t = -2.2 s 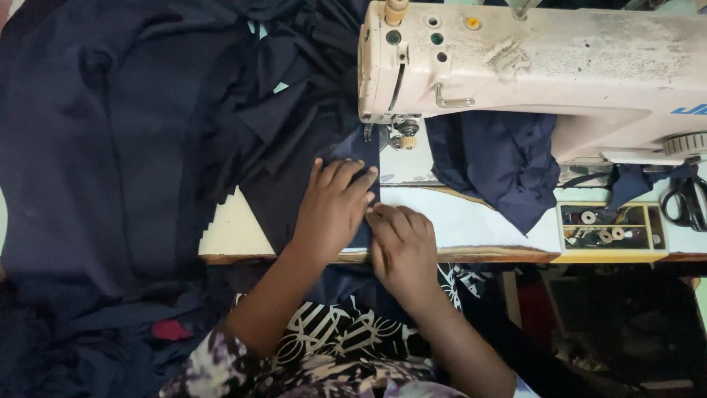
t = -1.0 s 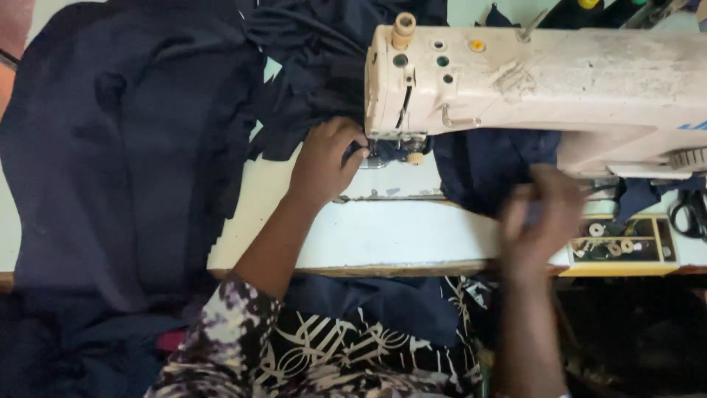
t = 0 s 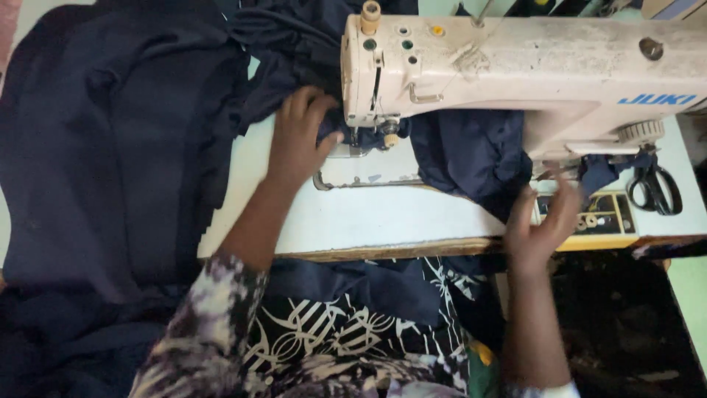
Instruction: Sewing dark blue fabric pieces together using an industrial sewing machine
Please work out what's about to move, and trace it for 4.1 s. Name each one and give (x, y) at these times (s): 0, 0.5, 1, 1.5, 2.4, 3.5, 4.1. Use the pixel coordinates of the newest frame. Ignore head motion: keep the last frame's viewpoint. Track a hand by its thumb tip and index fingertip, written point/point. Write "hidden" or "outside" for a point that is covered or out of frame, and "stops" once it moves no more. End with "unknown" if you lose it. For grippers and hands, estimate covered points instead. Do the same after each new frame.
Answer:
dark blue fabric piece: (293, 83) (302, 116) stops
dark blue square-ended fabric panel: (348, 287) (337, 305) (349, 332) (242, 332) (284, 221) (301, 226) (301, 226)
small dark blue fabric piece: hidden hidden hidden hidden (328, 308) (412, 311) (397, 315)
left hand: (341, 140)/(335, 112) (335, 295)/(338, 283) (356, 305)/(365, 260) (180, 284)/(169, 287) (345, 209)/(346, 182) (431, 287)/(431, 284) (406, 294)/(380, 304)
right hand: (530, 193)/(537, 178) (341, 306)/(350, 300) (382, 313)/(376, 301) (356, 318)/(376, 321) (358, 299)/(348, 295) (450, 279)/(441, 263) (405, 312)/(404, 281)

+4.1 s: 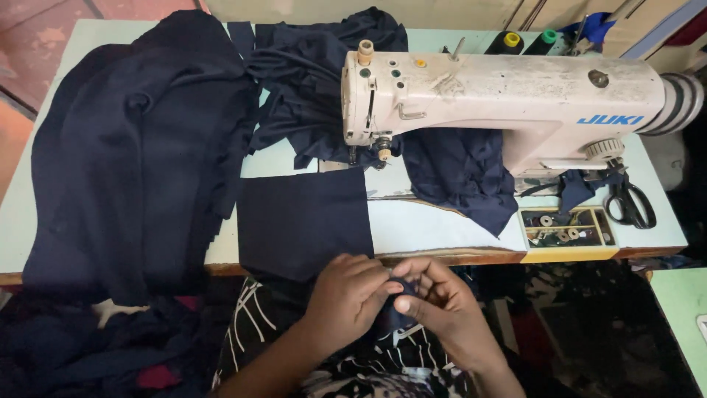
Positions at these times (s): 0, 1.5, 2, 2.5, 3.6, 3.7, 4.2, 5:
dark blue square-ended fabric panel: (304, 227) (293, 223) (295, 222) (288, 218) (297, 199) (290, 193) (293, 192) (297, 198)
small dark blue fabric piece: (392, 304) (347, 285) (347, 291) (382, 249) (386, 225) (379, 231) (345, 227) (340, 211)
left hand: (399, 282)/(376, 294) (368, 218)/(368, 218) (369, 223)/(377, 219) (376, 205)/(360, 176) (376, 184)/(367, 156) (372, 187)/(368, 158) (353, 208)/(366, 179) (352, 240)/(361, 223)
right hand: (399, 299)/(398, 273) (361, 308)/(367, 294) (365, 311)/(368, 322) (461, 202)/(463, 209) (533, 185)/(546, 154) (535, 183)/(548, 155) (358, 260)/(356, 249) (364, 274)/(351, 261)

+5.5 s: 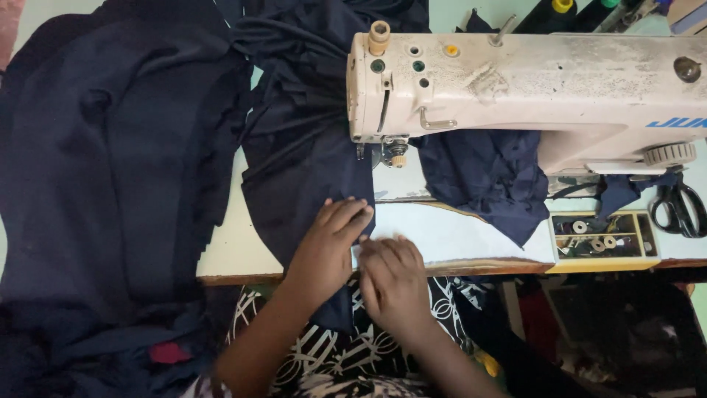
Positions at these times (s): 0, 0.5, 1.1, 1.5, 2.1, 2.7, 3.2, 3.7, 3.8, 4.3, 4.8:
dark blue square-ended fabric panel: (293, 193) (302, 160) (309, 138) (314, 118) (302, 106) (315, 95) (315, 95) (315, 95) (315, 95) (315, 95) hidden
small dark blue fabric piece: (342, 193) (347, 165) (355, 148) (360, 148) (354, 148) hidden hidden hidden hidden hidden hidden
long dark blue fabric panel: hidden hidden hidden hidden hidden (135, 158) (155, 219) (339, 232) (348, 248) (325, 257) (314, 259)
sewing machine reverse lever: (627, 169) (627, 169) (627, 169) (636, 166) (623, 181) (628, 185) (633, 190) (633, 190) (633, 190) (633, 190) hidden
left hand: (350, 235)/(372, 212) (350, 187)/(369, 168) (362, 174)/(353, 164) (345, 154)/(350, 158) (342, 138)/(346, 143) (161, 149)/(139, 143) (123, 321)/(119, 194) (212, 249)/(271, 241) (243, 261)/(257, 258) (346, 313)/(353, 304) (155, 307)/(127, 293)
right hand: (367, 267)/(359, 256) (365, 204)/(363, 196) (401, 155)/(402, 132) (568, 178)/(598, 157) (580, 198)/(580, 174) (565, 196)/(599, 160) (514, 227)/(550, 203) (415, 270)/(404, 273) (430, 264)/(417, 273) (362, 352)/(358, 345) (360, 350)/(367, 356)

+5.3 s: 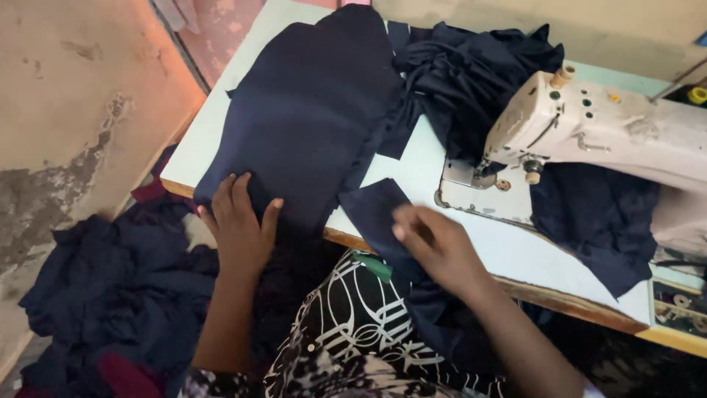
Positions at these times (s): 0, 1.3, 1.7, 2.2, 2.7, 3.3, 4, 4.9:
stack of large dark blue fabric panels: (304, 122) (324, 111) (309, 122) stops
left hand: (279, 201)/(246, 177) (268, 77)/(248, 62) (205, 208)/(199, 200) (284, 296)/(283, 291) (312, 263)/(303, 253) (312, 275)/(306, 265) (315, 321)/(313, 307) (296, 309)/(287, 293)
right hand: (394, 229)/(398, 218) (370, 60)/(386, 52) (354, 162)/(369, 149) (341, 235)/(345, 189) (361, 209)/(370, 205) (365, 215)/(376, 208) (323, 233)/(352, 201) (322, 233)/(349, 200)

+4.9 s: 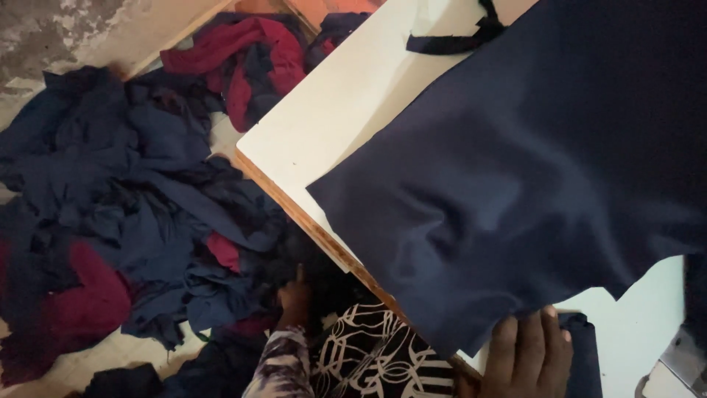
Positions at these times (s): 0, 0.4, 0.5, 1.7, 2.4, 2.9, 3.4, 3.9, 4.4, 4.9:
long dark blue fabric panel: (583, 354) (583, 354) (583, 354) (583, 354) (583, 354) (583, 354) (583, 354) outside outside outside
dark blue fabric bunch: hidden hidden hidden (280, 278) (67, 237) (630, 29) (619, 41) stops
left hand: (303, 288)/(299, 264) (312, 281)/(306, 281) (305, 295)/(303, 291) (242, 334)/(258, 325) unknown
right hand: (452, 359)/(508, 318) (453, 363)/(507, 320) (449, 354)/(506, 316) (471, 367)/(515, 321) (469, 394)/(523, 335) outside outside outside outside outside

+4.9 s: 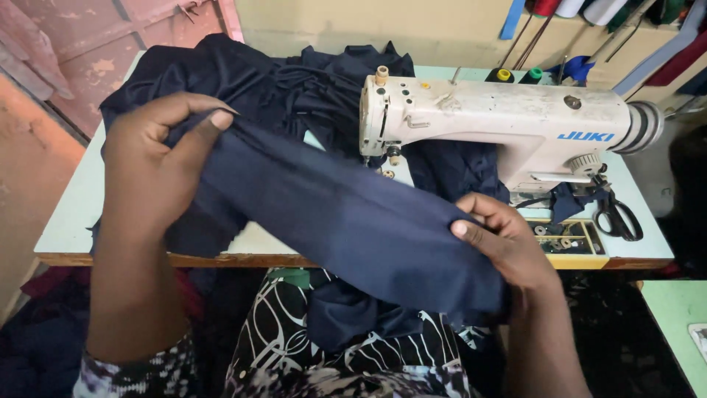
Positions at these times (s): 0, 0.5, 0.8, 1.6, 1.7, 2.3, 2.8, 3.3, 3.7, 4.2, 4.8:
long dark blue fabric panel: (348, 221) (361, 362) stops
long dark blue fabric panel: (359, 318) (359, 318) (366, 313) (365, 247) (359, 232) (202, 232) (321, 231) (363, 233) (364, 230) (342, 212) (342, 212)
small dark blue fabric piece: hidden hidden hidden hidden hidden hidden hidden (461, 197) (461, 189) (422, 269) (378, 248)
left hand: (225, 117)/(232, 118) (250, 322)/(253, 309) (351, 305)/(347, 290) (232, 199)/(215, 193) (217, 196)/(204, 195) unknown
right hand: (456, 222)/(457, 228) (446, 352)/(443, 359) (382, 296)/(388, 290) (502, 240)/(497, 237) (495, 239)/(491, 235) (361, 201)/(357, 214) (386, 270)/(375, 274) (445, 250)/(439, 250) (463, 193)/(465, 195) (453, 255)/(448, 261) (371, 263)/(372, 243)

